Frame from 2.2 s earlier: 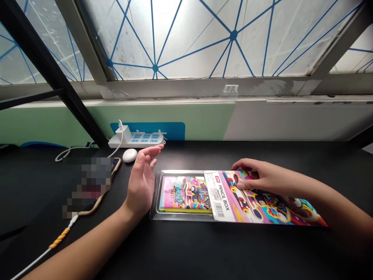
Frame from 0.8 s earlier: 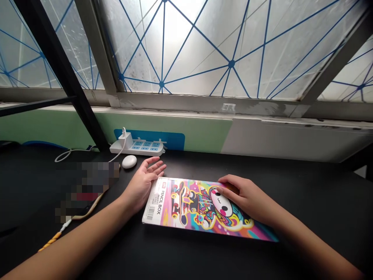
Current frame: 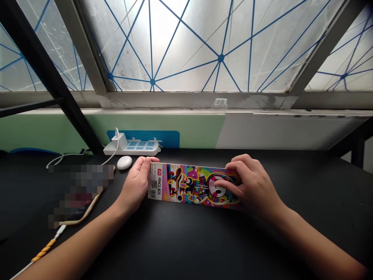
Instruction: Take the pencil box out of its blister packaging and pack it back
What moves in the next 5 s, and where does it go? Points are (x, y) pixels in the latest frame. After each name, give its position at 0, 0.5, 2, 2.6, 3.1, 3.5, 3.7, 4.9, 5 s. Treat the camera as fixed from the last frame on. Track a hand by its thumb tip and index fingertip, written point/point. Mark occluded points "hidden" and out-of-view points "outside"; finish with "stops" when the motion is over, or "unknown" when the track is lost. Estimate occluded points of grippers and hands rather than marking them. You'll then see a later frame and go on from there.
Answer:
colorful printed backing card: (197, 186) (187, 187) (196, 209) (203, 213) (204, 170) (200, 172) (194, 173) (189, 189) (190, 188)
clear plastic blister tray: hidden (189, 173) (195, 189) (200, 192) (204, 191) (200, 194) (194, 182) hidden hidden
green cartoon pencil box: hidden (189, 174) (194, 187) (198, 192) (202, 191) (200, 195) (194, 182) hidden hidden
left hand: (152, 157)/(157, 161) (134, 154)/(144, 173) (174, 204)/(176, 175) (175, 202)/(184, 175) (177, 200)/(187, 174) (175, 191)/(171, 155) (170, 184)/(170, 163) (156, 173)/(156, 161) (151, 172)/(152, 162)
right hand: (215, 180)/(225, 172) (218, 185)/(224, 186) (212, 202)/(206, 175) (210, 184)/(214, 179) (218, 185)/(218, 173) (219, 193)/(219, 175) (218, 189)/(216, 170) (206, 212)/(198, 187) (205, 214)/(196, 183)

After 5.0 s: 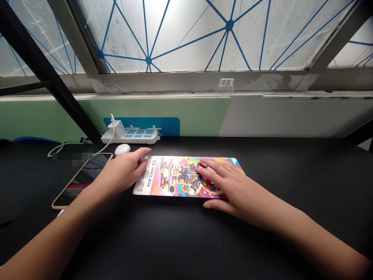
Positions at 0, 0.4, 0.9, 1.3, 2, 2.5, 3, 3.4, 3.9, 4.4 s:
colorful printed backing card: (189, 177) (211, 179) (203, 173) (196, 168) (237, 175) (243, 176) (255, 173) (276, 170) (224, 243) (194, 207)
clear plastic blister tray: hidden hidden hidden hidden (171, 168) (167, 169) (167, 171) (164, 170) (173, 164) (184, 166)
green cartoon pencil box: hidden hidden hidden hidden (167, 167) (166, 168) (166, 170) (162, 170) (171, 163) (182, 164)
left hand: (149, 160)/(150, 150) (160, 159)/(162, 154) (155, 156)/(157, 151) (150, 154)/(150, 153) (129, 152)/(132, 151) (178, 181)/(178, 158) (173, 183)/(176, 159) (169, 182)/(172, 157) (178, 168)/(180, 154) (184, 171)/(188, 162)
right hand: (204, 202)/(195, 171) (192, 205)/(186, 171) (151, 192)/(150, 164) (151, 190)/(148, 162) (205, 180)/(187, 165) (208, 179)/(190, 166) (221, 177)/(194, 168) (247, 172)/(213, 166) (158, 275)/(150, 241) (149, 226)/(146, 213)

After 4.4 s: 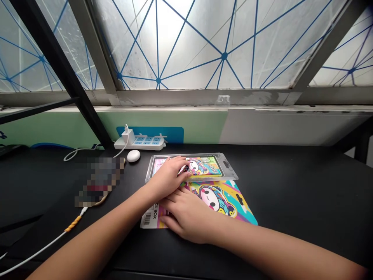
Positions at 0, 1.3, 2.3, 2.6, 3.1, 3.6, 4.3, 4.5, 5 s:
colorful printed backing card: (199, 204) (190, 184) stops
green cartoon pencil box: (188, 167) (191, 167) (195, 209) (195, 209) (198, 204) (200, 206) (200, 204) (205, 203) (200, 204)
left hand: (190, 173)/(193, 166) (181, 171)/(180, 158) (154, 218)/(163, 207) (159, 230)/(163, 193) (159, 218)/(163, 179) (155, 221)/(154, 170) (157, 216)/(161, 182) (156, 215)/(165, 191) (157, 217)/(161, 181)
right hand: (162, 218)/(159, 208) (199, 172)/(203, 161) (242, 229)/(224, 223) (228, 231)/(222, 204) (229, 227)/(221, 199) (236, 185)/(234, 190) (240, 234)/(231, 192) (243, 213)/(228, 198) (234, 201)/(226, 205)

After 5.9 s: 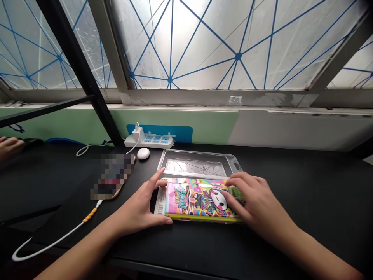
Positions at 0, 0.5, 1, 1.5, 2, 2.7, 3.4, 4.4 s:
colorful printed backing card: (201, 181) (201, 181) (201, 181) (201, 181) (201, 181) (201, 181) (201, 181) (216, 214)
clear plastic blister tray: (200, 165) (200, 165) (200, 165) (200, 165) (200, 165) (200, 165) (200, 165) (193, 159)
green cartoon pencil box: (207, 201) (206, 199) (207, 204) (210, 206) (210, 201) (200, 155) (201, 163) (189, 159)
left hand: (168, 219)/(163, 169) (168, 219)/(164, 169) (166, 208)/(171, 180) (164, 200)/(170, 180) (166, 209)/(166, 173) (181, 162)/(174, 142) (185, 174)/(185, 156) (185, 169)/(183, 158)
right hand: (225, 192)/(226, 187) (206, 181)/(202, 184) (237, 272)/(224, 254) (269, 262)/(248, 187) (252, 226)/(244, 187) (228, 168)/(228, 148) (228, 178)/(224, 167) (214, 193)/(226, 193)

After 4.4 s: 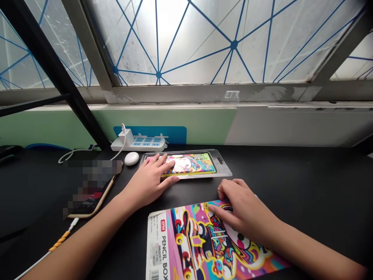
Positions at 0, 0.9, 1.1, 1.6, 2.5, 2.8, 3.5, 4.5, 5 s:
colorful printed backing card: (213, 241) (246, 212) (250, 213) (268, 206) (270, 207) (259, 210) (276, 213) (211, 207) (214, 207)
clear plastic blister tray: (185, 165) (180, 192) (182, 193) (184, 195) (178, 195) (186, 199) (205, 203) hidden hidden
green cartoon pencil box: (182, 165) (178, 190) (180, 191) (180, 192) (177, 193) (184, 196) (198, 201) hidden hidden
left hand: (177, 177)/(176, 163) (173, 179)/(172, 177) (174, 181)/(174, 176) (174, 181)/(175, 177) (176, 181)/(174, 178) (186, 187)/(186, 180) (150, 156)/(169, 155) (161, 180)/(162, 160) (165, 169)/(164, 162)
right hand: (210, 205)/(224, 204) (229, 185)/(229, 182) (227, 186)/(230, 188) (243, 179)/(253, 187) (242, 179)/(257, 188) (232, 179)/(242, 188) (254, 199)/(243, 188) (215, 184)/(216, 170) (220, 187)/(229, 191)

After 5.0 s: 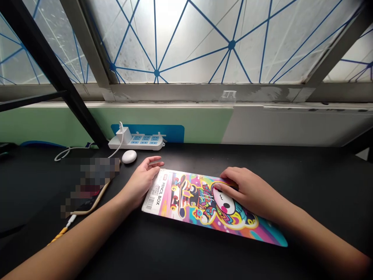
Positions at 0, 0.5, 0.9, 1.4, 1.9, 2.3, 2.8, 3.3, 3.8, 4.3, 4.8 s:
colorful printed backing card: (209, 203) (209, 197) (188, 190) (197, 211) (203, 209) (201, 168) (201, 185) (199, 187) (204, 182) (208, 183) (257, 191)
clear plastic blister tray: hidden hidden (188, 178) (195, 190) (198, 188) (201, 186) hidden hidden hidden (148, 188) (193, 183)
green cartoon pencil box: hidden hidden (188, 181) (194, 189) (197, 187) (201, 187) hidden hidden hidden hidden (189, 182)
left hand: (163, 167)/(162, 159) (161, 156)/(164, 163) (144, 154)/(149, 169) (171, 207)/(179, 175) (171, 200)/(182, 173) (179, 197)/(178, 160) (179, 201)/(179, 189) (155, 173)/(158, 156) (159, 166)/(151, 173) (160, 165)/(149, 174) (158, 168)/(146, 175)
right hand: (215, 184)/(224, 189) (219, 182)/(229, 180) (226, 194)/(225, 200) (209, 210)/(213, 214) (216, 194)/(214, 168) (224, 195)/(224, 171) (224, 193)/(210, 184) (205, 222)/(202, 182) (185, 210)/(184, 175) (163, 213)/(162, 175) (222, 202)/(210, 181)

